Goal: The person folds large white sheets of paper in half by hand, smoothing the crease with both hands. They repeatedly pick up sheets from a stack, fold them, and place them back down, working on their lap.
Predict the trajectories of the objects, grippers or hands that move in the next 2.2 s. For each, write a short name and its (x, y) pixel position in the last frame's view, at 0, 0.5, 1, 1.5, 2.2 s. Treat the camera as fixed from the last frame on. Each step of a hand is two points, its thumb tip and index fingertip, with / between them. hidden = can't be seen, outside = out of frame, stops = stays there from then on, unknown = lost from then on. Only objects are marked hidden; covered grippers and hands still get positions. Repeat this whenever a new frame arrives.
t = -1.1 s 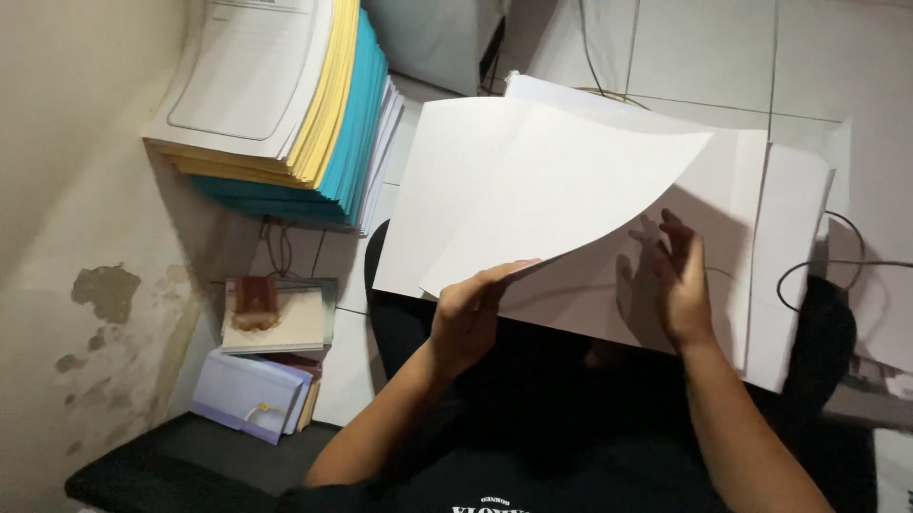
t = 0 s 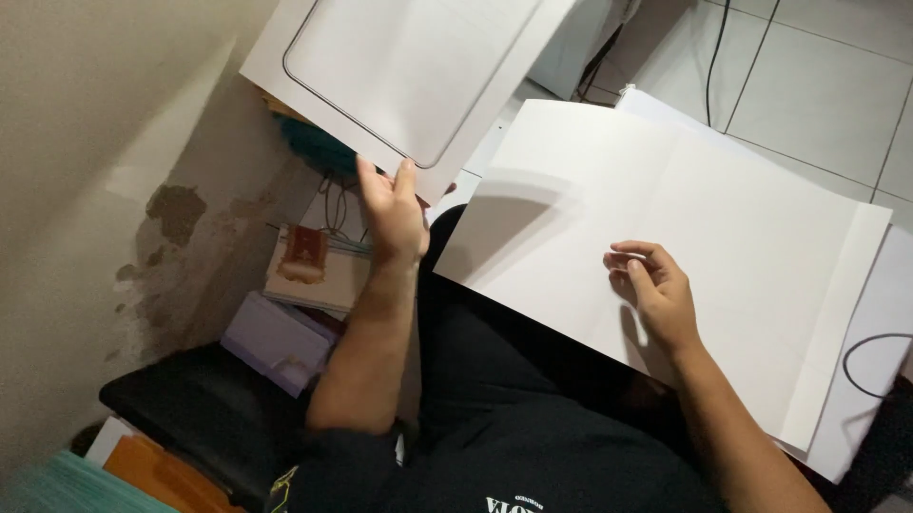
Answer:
white folder sheet with printed cover: (411, 68) (359, 33) (363, 23) stops
large white creased sheet: (656, 249) (656, 249) (656, 249) (680, 246) (699, 255)
left hand: (406, 168)/(365, 152) (362, 89)/(332, 83) (355, 92)/(340, 92) (490, 201)/(486, 206) (676, 264)/(694, 240)
right hand: (629, 263)/(616, 251) (618, 276)/(603, 270) (632, 278)/(614, 276) (831, 341)/(868, 326) (803, 330)/(825, 291)

